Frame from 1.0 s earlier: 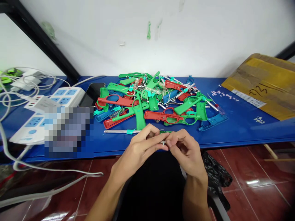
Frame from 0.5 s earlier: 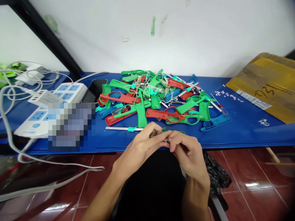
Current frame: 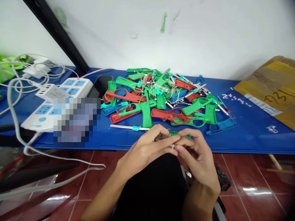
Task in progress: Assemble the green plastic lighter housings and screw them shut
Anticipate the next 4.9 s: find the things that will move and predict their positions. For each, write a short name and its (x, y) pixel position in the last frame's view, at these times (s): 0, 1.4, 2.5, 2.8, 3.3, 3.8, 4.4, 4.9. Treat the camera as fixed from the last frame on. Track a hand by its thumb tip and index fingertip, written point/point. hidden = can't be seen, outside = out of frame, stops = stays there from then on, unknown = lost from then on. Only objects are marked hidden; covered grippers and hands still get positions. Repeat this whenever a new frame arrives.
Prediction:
clear lighter gas tank with valve: (171, 145) (169, 145) (169, 143) (170, 144) (171, 145) (173, 147) (172, 147) (170, 152)
left hand: (173, 150)/(183, 139) (172, 148)/(176, 144) (171, 147)/(174, 142) (172, 148)/(175, 143) (171, 149)/(175, 142) (172, 150)/(176, 145) (174, 151)/(178, 148) (179, 163)/(178, 152)
right hand: (176, 145)/(178, 135) (176, 145)/(173, 151) (177, 144)/(174, 149) (177, 144)/(177, 151) (177, 144)/(176, 151) (179, 145)/(178, 154) (180, 147)/(178, 155) (186, 152)/(180, 140)

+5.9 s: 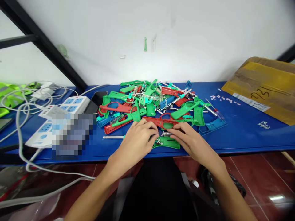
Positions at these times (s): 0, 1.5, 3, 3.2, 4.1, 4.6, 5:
clear lighter gas tank with valve: (167, 133) (163, 134) (164, 135) (164, 136) (165, 137) (165, 137) (161, 140)
green lighter housing half, hollow shell: (165, 142) (162, 143) (159, 141) (159, 141) (159, 141) (158, 140) (156, 142)
metal nozzle tube with teal trigger: (118, 137) (116, 138) (115, 138) (114, 138) stops
left hand: (158, 134)/(158, 137) (155, 135)/(157, 136) (151, 146)/(151, 136) stops
right hand: (173, 136)/(164, 130) (169, 137)/(162, 132) (167, 140)/(162, 135) (167, 140)/(162, 136) (168, 139)/(163, 135) (164, 144)/(161, 137) (159, 146)/(153, 138)

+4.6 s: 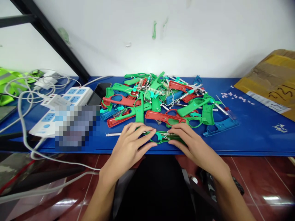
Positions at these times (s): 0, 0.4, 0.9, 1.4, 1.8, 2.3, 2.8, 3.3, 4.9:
clear lighter gas tank with valve: (171, 135) (167, 138) hidden hidden hidden hidden hidden hidden (176, 131)
green lighter housing half, hollow shell: (164, 138) (161, 139) (161, 139) (160, 138) (160, 137) (160, 137) (159, 137) (156, 135) (165, 135)
left hand: (156, 143)/(158, 133) (157, 144)/(157, 133) (157, 143)/(159, 133) (156, 143)/(158, 132) (155, 132)/(158, 133) (158, 143)/(160, 133) (157, 142)/(158, 133) (156, 141)/(157, 125) (156, 142)/(154, 136)
right hand: (170, 143)/(167, 135) (164, 144)/(158, 135) (164, 143)/(156, 134) (164, 142)/(155, 133) (164, 141)/(157, 133) (164, 141)/(156, 134) (158, 141)/(156, 135) (157, 138)/(157, 134) unknown

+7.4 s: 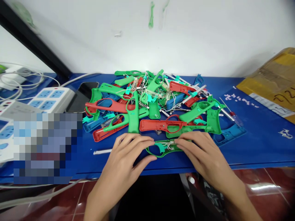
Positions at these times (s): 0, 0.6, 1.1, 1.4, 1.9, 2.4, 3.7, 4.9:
green lighter housing half, hollow shell: (168, 148) (168, 148) (167, 148) (167, 148) (168, 149) (167, 148) (154, 148) (151, 147)
left hand: (155, 156)/(156, 145) (155, 155)/(156, 145) (155, 156)/(156, 145) (155, 156)/(155, 145) (154, 156)/(157, 144) (155, 158)/(155, 139) (153, 154)/(151, 143) (154, 155)/(151, 142)
right hand: (185, 146)/(174, 143) (181, 146)/(173, 142) (181, 151)/(174, 144) (175, 154)/(171, 142) (178, 151)/(173, 144) (177, 152)/(171, 143) (156, 153)/(155, 145) (156, 153)/(155, 147)

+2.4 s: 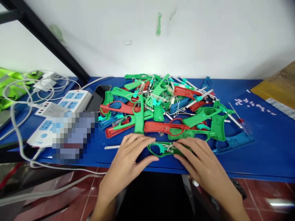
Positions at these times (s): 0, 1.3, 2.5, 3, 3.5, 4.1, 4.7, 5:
green lighter housing half, hollow shell: (168, 149) (156, 148) (154, 147) (156, 149) (159, 153) stops
metal nozzle tube with teal trigger: (116, 147) (114, 146) (115, 146) (114, 146) (110, 154) (134, 149) (121, 149) (115, 152)
left hand: (156, 157)/(157, 140) (155, 154)/(154, 143) (156, 154)/(153, 142) (157, 157)/(155, 139) (148, 150)/(156, 147) (142, 154)/(147, 142) (139, 152)/(143, 146) (142, 157)/(147, 148)
right hand: (178, 154)/(173, 145) (157, 153)/(157, 146) (157, 153)/(157, 147) (166, 159)/(155, 150) (166, 160)/(155, 156) (167, 161)/(155, 154) stops

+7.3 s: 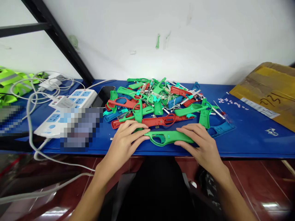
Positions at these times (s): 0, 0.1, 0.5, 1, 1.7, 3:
left hand: (147, 137)/(151, 133) (149, 138)/(152, 133) (149, 139)/(152, 133) (150, 140)/(152, 132) (152, 142)/(152, 136) (153, 141)/(152, 135)
right hand: (177, 141)/(176, 131) (176, 143)/(175, 133) (175, 141)/(174, 132) (174, 141)/(172, 132) (175, 141)/(173, 131) (175, 142)/(169, 134)

